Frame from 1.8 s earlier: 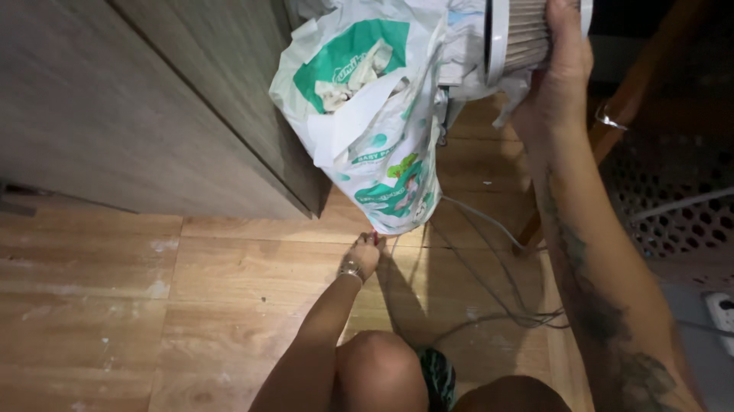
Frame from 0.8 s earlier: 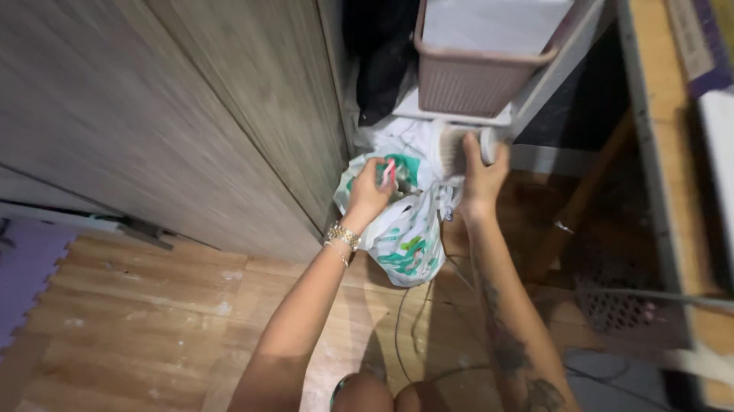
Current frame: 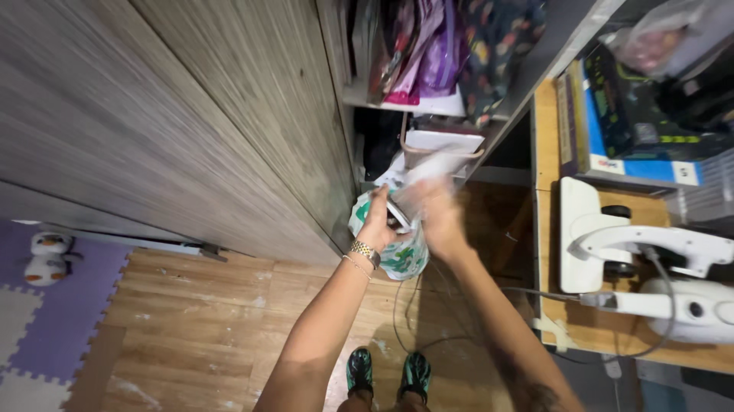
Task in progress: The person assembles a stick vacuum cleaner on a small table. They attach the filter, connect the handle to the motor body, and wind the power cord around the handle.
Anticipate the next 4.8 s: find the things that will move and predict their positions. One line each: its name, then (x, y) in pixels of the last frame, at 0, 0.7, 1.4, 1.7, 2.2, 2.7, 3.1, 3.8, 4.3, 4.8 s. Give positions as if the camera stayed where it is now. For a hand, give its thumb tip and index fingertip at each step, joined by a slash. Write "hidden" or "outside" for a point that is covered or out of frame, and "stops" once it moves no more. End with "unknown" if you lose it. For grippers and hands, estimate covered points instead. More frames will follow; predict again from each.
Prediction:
white-rimmed pleated vacuum filter: (397, 214) (474, 218) (477, 201) (499, 211) (476, 175) (424, 143) (377, 135) (531, 166) (690, 215) (682, 203)
crumpled white wipe: (429, 172) (498, 170) (485, 244) (515, 201) (575, 231) (445, 220) hidden hidden hidden hidden
left hand: (387, 183)/(393, 190) (461, 223)/(459, 183) (444, 210)/(442, 185) (475, 222)/(471, 190) (446, 183)/(439, 158) (402, 158)/(402, 135) (358, 160)/(355, 140) (497, 173)/(497, 146) (624, 216)/(624, 189) (639, 202)/(623, 190)
right hand: (431, 206)/(419, 191) (511, 187)/(508, 179) (485, 259)/(482, 229) (503, 225)/(519, 188) (580, 210)/(574, 220) (441, 210)/(442, 206) (391, 194)/(386, 198) (608, 235)/(607, 240) outside outside

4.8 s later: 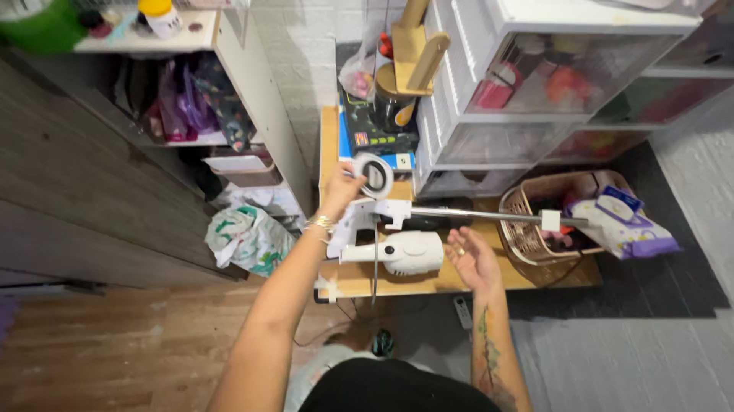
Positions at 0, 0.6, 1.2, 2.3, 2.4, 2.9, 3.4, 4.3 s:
white-rimmed pleated vacuum filter: (372, 175) (401, 180) (404, 180) (400, 186) stops
left hand: (364, 179)/(355, 172) (398, 186)/(389, 180) (404, 188)/(392, 185) (363, 276)/(356, 265) (373, 286)/(364, 274) (354, 249)/(352, 235) (384, 166)/(385, 181) (370, 285)/(370, 284)
right hand: (471, 232)/(464, 231) (481, 264)/(476, 262) (467, 258)/(462, 255) (400, 278)/(400, 244) (395, 281)/(396, 241) (447, 230)/(417, 222) (438, 202)/(401, 193) (383, 273)/(377, 245)

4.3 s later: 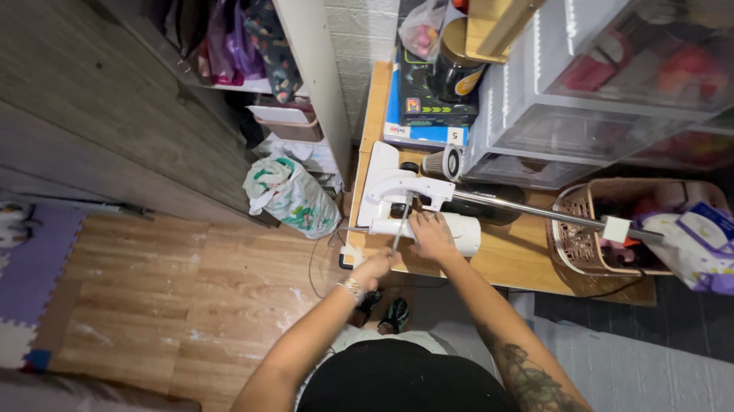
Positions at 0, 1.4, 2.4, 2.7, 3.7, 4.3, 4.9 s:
white vacuum motor body: (445, 233) (488, 236) (451, 232) (439, 214) (378, 241) (352, 237) (340, 235)
metal vacuum tube with white handle: (499, 204) (499, 204) (499, 204) (499, 204) (507, 104) outside (610, 17)
grey power cord: (396, 243) (362, 257) (371, 253) (374, 269) (369, 302) (366, 268) (359, 269)
left hand: (397, 258)/(398, 257) (399, 214)/(403, 210) (447, 202)/(456, 195) (438, 209)/(451, 180) (392, 205)/(391, 184) (384, 200)/(388, 176) (379, 207)/(383, 174)
right hand: (413, 249)/(412, 219) (475, 220)/(475, 184) (456, 224)/(446, 200) (487, 189)/(491, 157) (526, 163)/(530, 173) (604, 37)/(524, 55) (597, 68)/(511, 79)

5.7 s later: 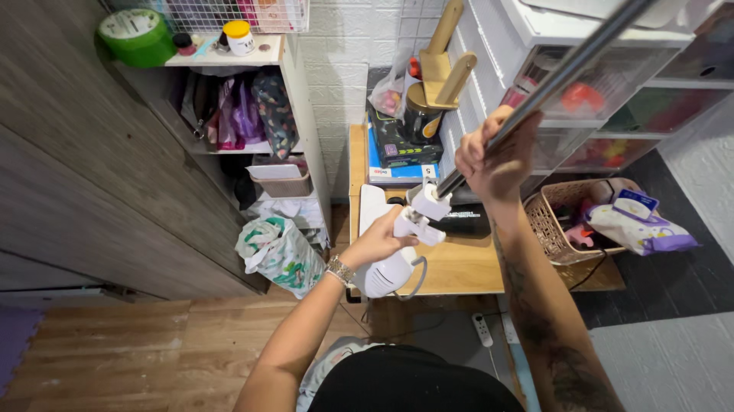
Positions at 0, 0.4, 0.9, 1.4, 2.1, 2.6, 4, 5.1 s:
white vacuum motor body: (390, 265) (406, 266) (403, 268) (400, 274) (386, 265) (388, 265) (377, 276) (375, 275)
metal vacuum tube with white handle: (562, 76) (555, 95) (549, 87) (521, 73) (441, 42) (400, 37) (389, 37) (341, 35)
grey power cord: (420, 280) (431, 281) (433, 279) (443, 273) (415, 258) (420, 247) (413, 249) (396, 258)
left hand: (417, 243)/(415, 220) (428, 246)/(422, 221) (433, 240)/(424, 219) (431, 233)/(424, 190) (394, 186)/(391, 164) (383, 173)/(377, 154) (372, 178)/(369, 162) (352, 161)/(353, 168)
right hand: (543, 117)/(493, 141) (513, 156)/(467, 172) (499, 157)/(464, 158) (470, 151)/(458, 143) (419, 210)/(406, 205) (412, 197)/(399, 191) (394, 167)/(397, 185) (367, 178)/(358, 160)

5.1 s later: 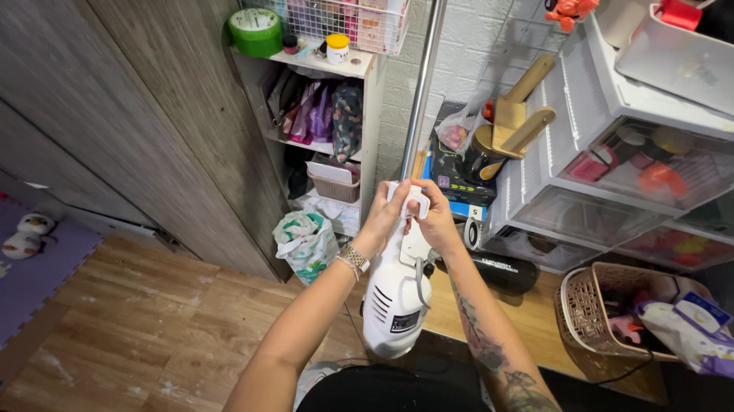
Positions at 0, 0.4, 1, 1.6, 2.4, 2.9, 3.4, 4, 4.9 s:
white vacuum motor body: (396, 300) (391, 296) (386, 304) (375, 306) (387, 297) (398, 289) (426, 284) (443, 291) (452, 298)
metal vacuum tube with white handle: (427, 71) (451, 78) (457, 84) (487, 92) (444, 87) (459, 96) (466, 137) (504, 162) (500, 182)
grey power cord: (421, 288) (423, 288) (423, 289) (420, 291) (415, 294) (434, 298) (452, 301) (451, 332) (455, 342)
left hand: (404, 185)/(403, 192) (418, 190)/(410, 191) (420, 195)/(411, 189) (416, 204)/(422, 207) (401, 199)/(406, 219) (423, 206)/(422, 194) (440, 226)/(441, 218) (460, 256)/(459, 245) (467, 280)/(470, 261)
right hand: (414, 204)/(409, 186) (429, 194)/(408, 187) (434, 177)/(407, 188) (434, 163)/(400, 163) (424, 225)/(412, 216) (443, 222)/(429, 214) (459, 232)/(446, 233) (474, 259)/(462, 257) (474, 272)/(467, 275)

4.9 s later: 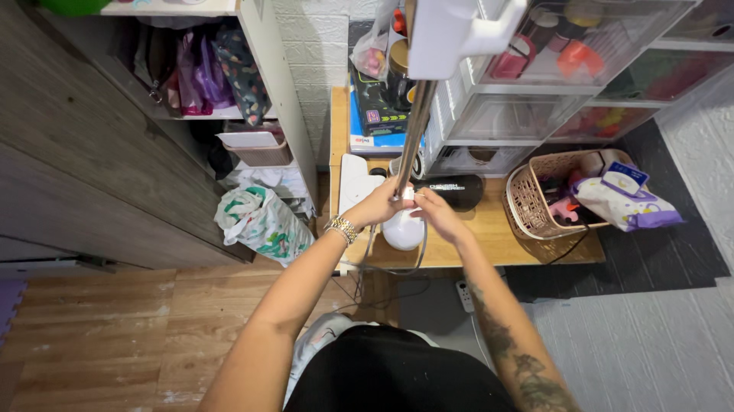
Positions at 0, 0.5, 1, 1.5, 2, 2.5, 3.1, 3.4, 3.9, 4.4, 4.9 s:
metal vacuum tube with white handle: (423, 94) (442, 93) (435, 85) (399, 86) (388, 97) (416, 95) (416, 89) (408, 85) (445, 91) (451, 82) (489, 66)
left hand: (412, 206)/(411, 187) (415, 204)/(414, 177) (412, 202)/(411, 183) (405, 200)/(407, 184) (404, 205)/(405, 185) (409, 205)/(410, 174) (406, 204)/(408, 167) (404, 203)/(405, 170) (412, 201)/(414, 178) (416, 199)/(417, 171) (419, 201)/(419, 172)
right hand: (418, 196)/(413, 201) (417, 195)/(417, 202) (428, 189)/(423, 194) (419, 193)/(412, 194) (407, 197)/(410, 189) (407, 196)/(409, 191) (419, 189)/(414, 190) (422, 198)/(414, 200) (419, 192)/(417, 197) (411, 181)/(418, 157) (418, 149)/(420, 154)

